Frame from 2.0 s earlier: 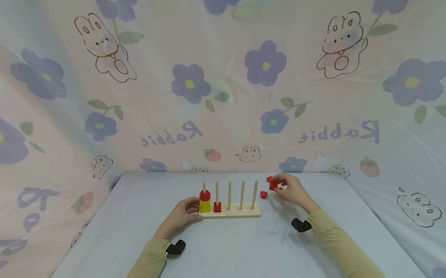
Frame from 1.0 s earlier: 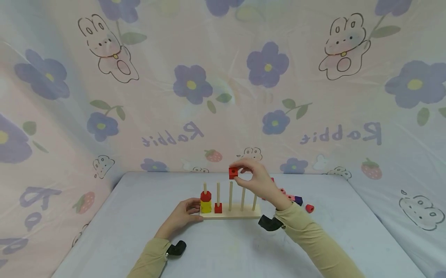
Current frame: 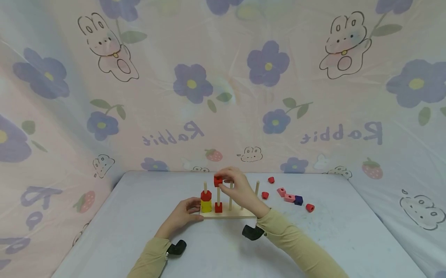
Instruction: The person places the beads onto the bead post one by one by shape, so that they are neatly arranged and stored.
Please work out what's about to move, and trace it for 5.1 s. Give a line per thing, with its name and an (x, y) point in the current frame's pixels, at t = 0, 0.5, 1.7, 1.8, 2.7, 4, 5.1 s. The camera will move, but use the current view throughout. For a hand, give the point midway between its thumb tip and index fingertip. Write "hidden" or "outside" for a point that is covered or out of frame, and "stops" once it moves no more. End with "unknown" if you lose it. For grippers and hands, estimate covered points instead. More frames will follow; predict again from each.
red square bead: (218, 181) (218, 187) (218, 203) stops
right hand: (218, 181) (221, 186) (223, 202) (224, 202) (254, 213) (300, 199) (299, 198)

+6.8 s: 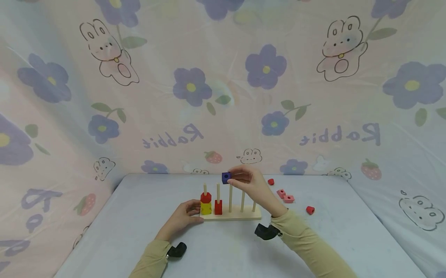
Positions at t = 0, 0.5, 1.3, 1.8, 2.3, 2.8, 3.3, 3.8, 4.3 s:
dark blue square bead: (226, 178) (219, 182) (219, 186) (218, 196) (218, 200) stops
right hand: (231, 178) (222, 182) (221, 185) (222, 193) (223, 198) (234, 208) (264, 216) (293, 201) (291, 197)

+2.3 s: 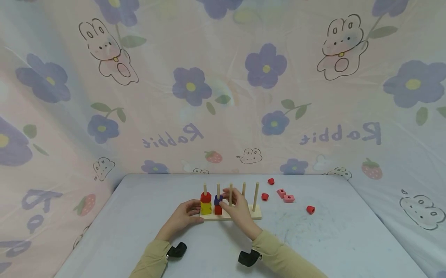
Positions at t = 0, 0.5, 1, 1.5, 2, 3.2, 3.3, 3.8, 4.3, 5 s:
pink bead: (289, 198) (289, 198) (289, 198) (289, 198) (289, 198) (285, 195) (284, 193) (280, 184) (263, 176) (235, 176)
right hand: (223, 198) (234, 208) (264, 216) (294, 201) (291, 197) (289, 197) (287, 196) (281, 184) (265, 177) (236, 178)

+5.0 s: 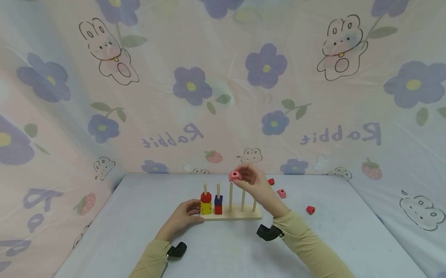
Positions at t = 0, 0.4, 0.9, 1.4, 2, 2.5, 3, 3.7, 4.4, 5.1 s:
pink bead: (235, 176) (232, 181) (231, 185) (231, 201) (230, 208) stops
right hand: (236, 177) (232, 183) (232, 186) (233, 202) (233, 208) (236, 207) (256, 213) (293, 192) (286, 193) (283, 194)

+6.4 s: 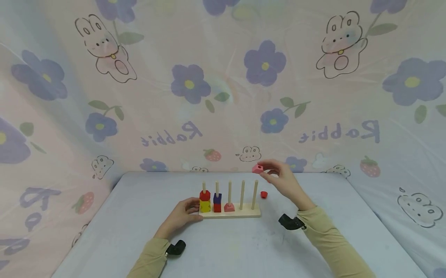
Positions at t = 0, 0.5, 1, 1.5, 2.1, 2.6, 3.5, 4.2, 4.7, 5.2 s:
pink bead: (258, 168) (234, 178) (229, 180) (229, 188) (228, 201) stops
right hand: (261, 170) (237, 178) (231, 180) (233, 187) (232, 201) (235, 203) (281, 203) (309, 203) stops

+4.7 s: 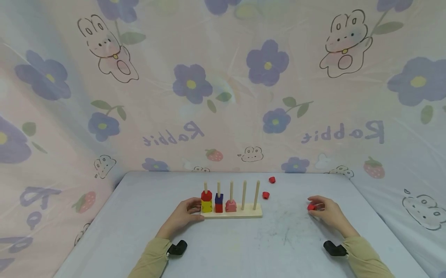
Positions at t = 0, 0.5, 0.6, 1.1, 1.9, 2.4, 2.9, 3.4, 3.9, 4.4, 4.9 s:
red heart-shaped bead: (311, 207) (311, 206) (308, 204) (292, 189) (256, 179) (246, 181) (244, 185) (243, 201) (242, 208) stops
right hand: (312, 208) (311, 207) (309, 205) (292, 189) (258, 181) (247, 183) (246, 186) (244, 201) (246, 207) (257, 199) (270, 193)

